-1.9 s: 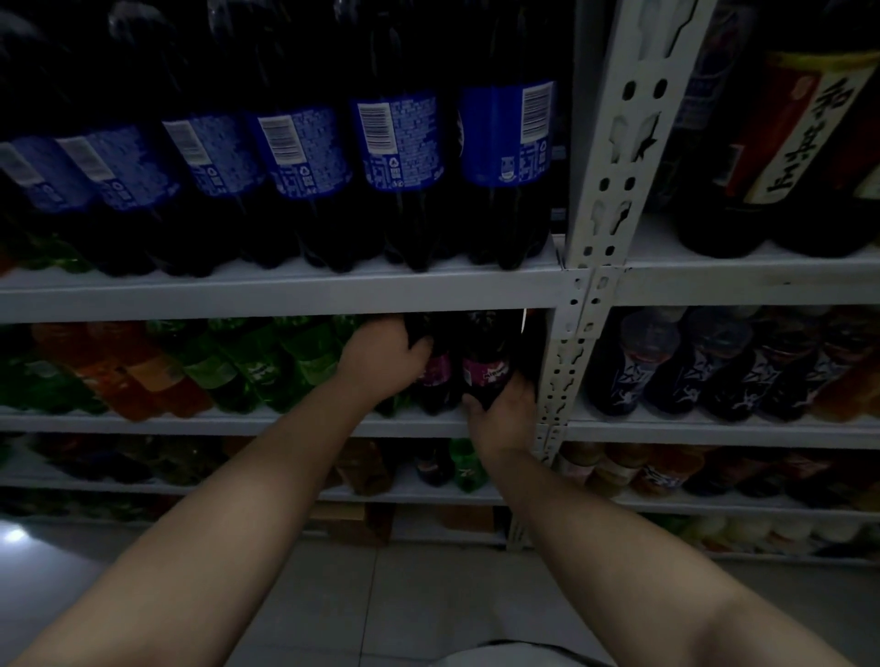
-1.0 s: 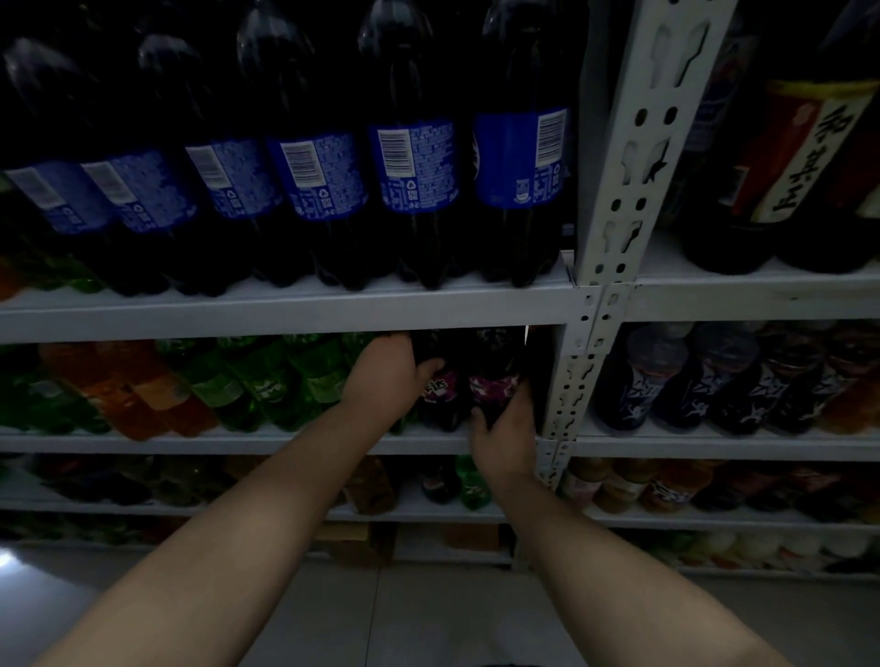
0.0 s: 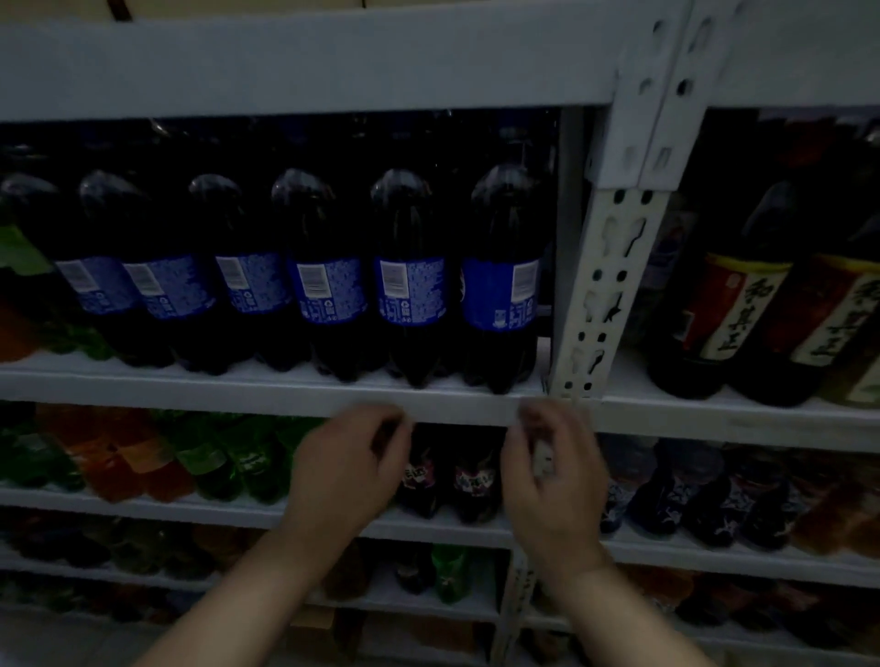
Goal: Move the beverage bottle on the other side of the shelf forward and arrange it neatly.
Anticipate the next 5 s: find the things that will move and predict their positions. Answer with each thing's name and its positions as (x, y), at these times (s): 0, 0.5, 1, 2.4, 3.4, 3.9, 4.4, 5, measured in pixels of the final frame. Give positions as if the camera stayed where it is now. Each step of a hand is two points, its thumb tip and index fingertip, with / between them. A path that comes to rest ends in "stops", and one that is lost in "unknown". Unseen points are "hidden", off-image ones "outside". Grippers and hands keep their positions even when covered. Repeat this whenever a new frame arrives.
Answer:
large Pepsi bottle: (500, 282) (492, 292) (510, 286) (508, 287) (510, 285) (481, 259) stops
large Pepsi bottle: (410, 282) (422, 291) (421, 284) (425, 286) (430, 285) (393, 301) stops
large Pepsi bottle: (257, 278) (257, 278) (257, 278) (257, 278) (257, 278) (257, 278) (268, 277) (286, 285)
left hand: (407, 423)/(401, 411) (446, 183)/(376, 177) (412, 185)/(393, 181) (456, 177)/(394, 163) (452, 211)/(399, 166) (334, 220)/(331, 173) (180, 205)/(155, 145) (240, 200)/(202, 163)
right hand: (515, 425)/(518, 398) (439, 198)/(523, 150) (483, 199)/(511, 163) (467, 229)/(526, 160) (491, 225)/(537, 113) (417, 252)/(414, 197) (261, 199)/(308, 169) (232, 214)/(329, 170)

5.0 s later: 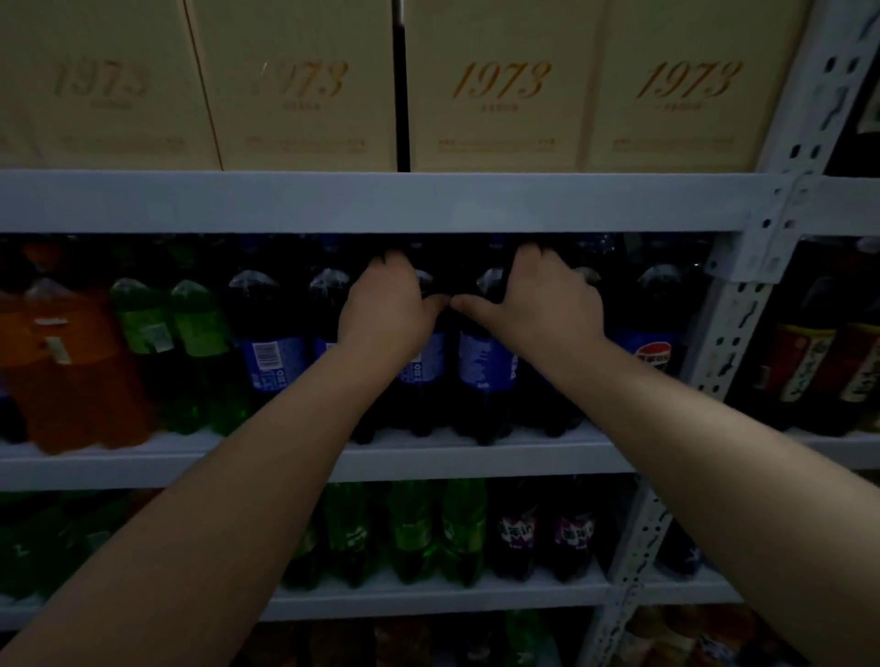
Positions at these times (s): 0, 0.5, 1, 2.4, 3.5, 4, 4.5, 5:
large Pepsi bottle: (487, 358) (510, 351) (510, 355) (511, 352) (495, 354) (489, 357) (487, 337) (487, 337)
large Pepsi bottle: (330, 337) (330, 337) (330, 337) (330, 337) (330, 337) (330, 337) (330, 337) (267, 344)
left hand: (446, 290)/(404, 261) (460, 266)/(408, 262) (465, 275)/(407, 270) (427, 273)/(418, 271) (457, 306)/(407, 255) (453, 323)/(406, 237) (394, 384)/(377, 331) (268, 349)/(235, 322)
right hand: (453, 302)/(517, 268) (480, 291)/(505, 280) (481, 296)/(502, 277) (485, 301)/(510, 272) (473, 330)/(507, 246) (473, 330)/(510, 233) (457, 339)/(450, 309) (312, 279)/(335, 257)

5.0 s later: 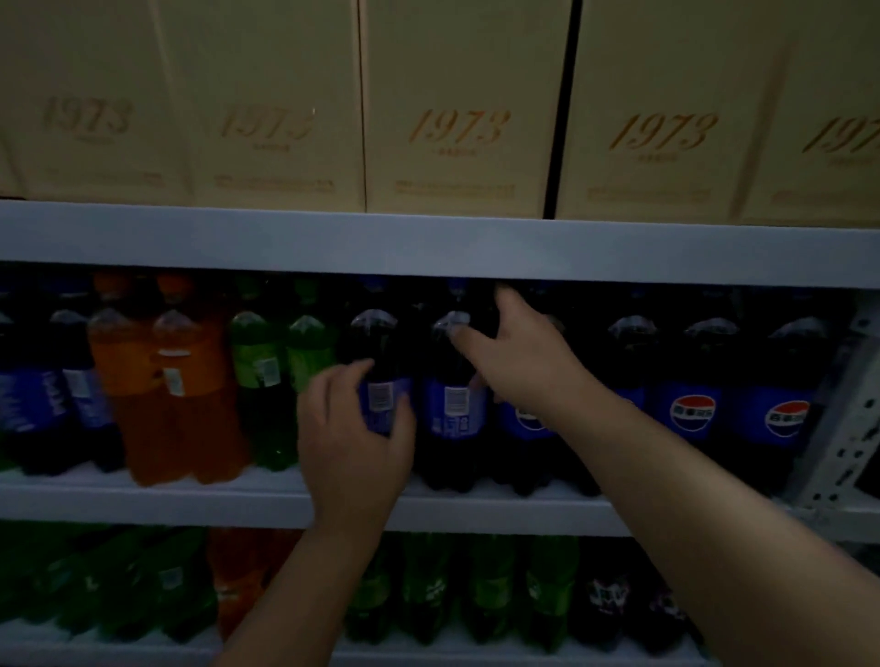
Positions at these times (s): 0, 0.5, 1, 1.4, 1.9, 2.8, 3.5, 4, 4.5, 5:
large Pepsi bottle: (455, 399) (447, 402) (450, 403) (449, 403) (451, 403) (447, 406) (446, 357) stops
large Pepsi bottle: (381, 392) (377, 399) (379, 398) (376, 399) (377, 400) (377, 402) (351, 416) stops
green soda bottle: (311, 358) (311, 358) (311, 358) (311, 358) (311, 358) (311, 358) (311, 358) (312, 384) stops
left hand: (397, 391)/(364, 361) (410, 329)/(371, 303) (398, 339)/(362, 292) (379, 340)/(370, 305) (388, 363)/(365, 293) (385, 378)/(357, 283) (194, 329)/(189, 291) (273, 319)/(237, 295) (256, 306)/(252, 294) (255, 319)/(252, 298)
right hand: (450, 322)/(466, 299) (425, 336)/(466, 316) (437, 339)/(457, 326) (441, 340)/(457, 327) (431, 344)/(462, 315) (422, 349)/(466, 301) (317, 340)/(317, 312) (278, 299)/(305, 301) (266, 287)/(303, 288) (258, 324)/(325, 289)

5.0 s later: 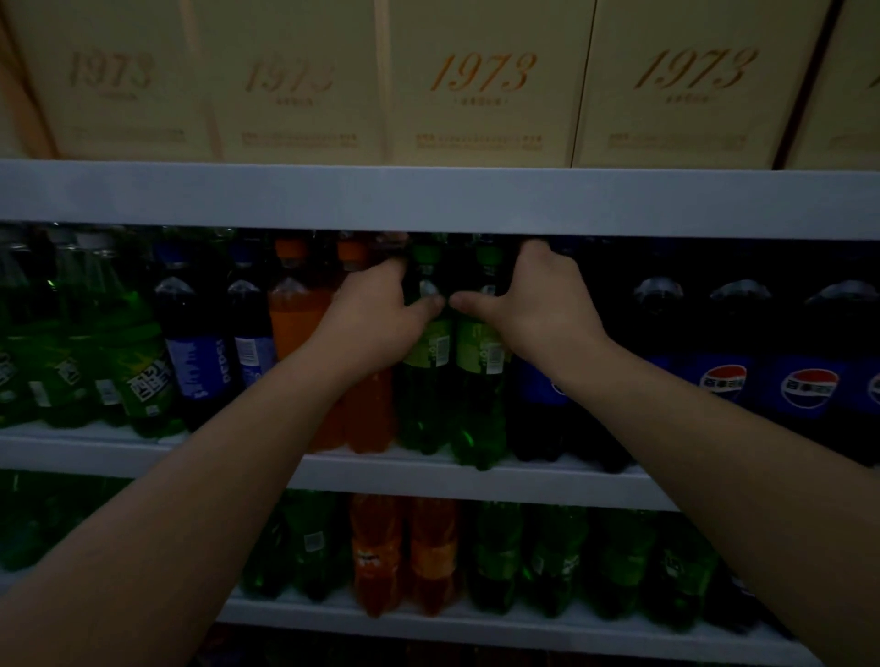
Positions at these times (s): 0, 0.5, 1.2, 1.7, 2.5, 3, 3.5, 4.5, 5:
green soda bottle: (481, 358) (475, 359) (472, 354) (475, 352) (477, 353) (474, 356) (474, 354) (432, 395) (432, 395)
green soda bottle: (428, 353) (421, 355) (414, 350) (415, 350) (417, 351) (415, 353) (419, 353) (335, 350) (335, 350)
orange soda bottle: (367, 402) (367, 402) (367, 402) (367, 402) (367, 402) (367, 402) (367, 402) (367, 402) (330, 347)
orange soda bottle: (298, 319) (298, 319) (298, 319) (298, 319) (298, 319) (298, 319) (298, 319) (298, 319) (234, 331)
left hand: (440, 286)/(426, 266) (436, 307)/(415, 259) (439, 292)/(412, 268) (439, 299)/(421, 275) (441, 283)/(428, 277) (440, 280)/(424, 267) (439, 307)/(422, 260) (264, 272)/(253, 246) (298, 293)/(289, 263)
right hand: (449, 291)/(505, 256) (460, 301)/(491, 252) (467, 312)/(482, 239) (487, 310)/(485, 242) (465, 311)/(484, 248) (457, 296)/(489, 237) (458, 298)/(483, 237) (333, 282)/(355, 246) (319, 284)/(316, 254)

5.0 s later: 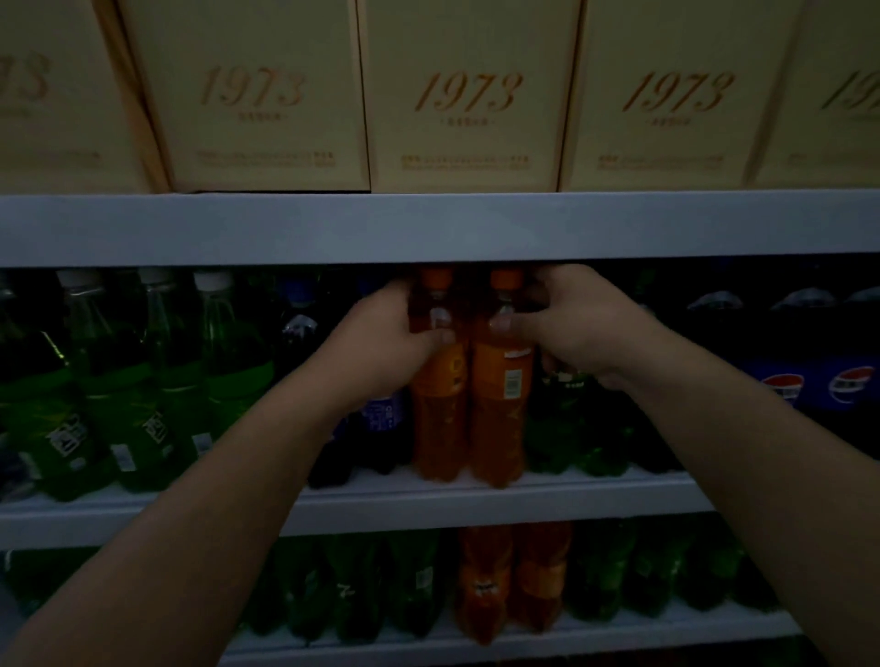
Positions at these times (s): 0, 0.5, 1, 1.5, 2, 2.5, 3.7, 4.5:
green soda bottle: (605, 419) (605, 419) (605, 419) (605, 419) (610, 409) (613, 407) (629, 360) (629, 360)
orange soda bottle: (439, 378) (445, 377) (441, 374) (444, 374) (449, 376) (448, 378) (442, 416) (442, 416)
small Pepsi bottle: (381, 410) (381, 410) (381, 410) (381, 410) (381, 410) hidden (379, 383) (372, 388)
small Pepsi bottle: (300, 337) (300, 337) (300, 337) (300, 337) (300, 337) (300, 337) (300, 337) (280, 408)
left hand: (459, 326)/(453, 295) (459, 311)/(453, 286) (454, 316)/(440, 284) (463, 317)/(445, 295) (480, 339)/(438, 292) (470, 329)/(445, 291) (297, 373)/(270, 332) (306, 320)/(287, 314)
right hand: (488, 315)/(486, 284) (491, 313)/(488, 267) (491, 318)/(501, 285) (485, 308)/(498, 296) (558, 302)/(568, 300) (568, 276)/(585, 296) (391, 314)/(377, 302) (363, 312)/(373, 298)

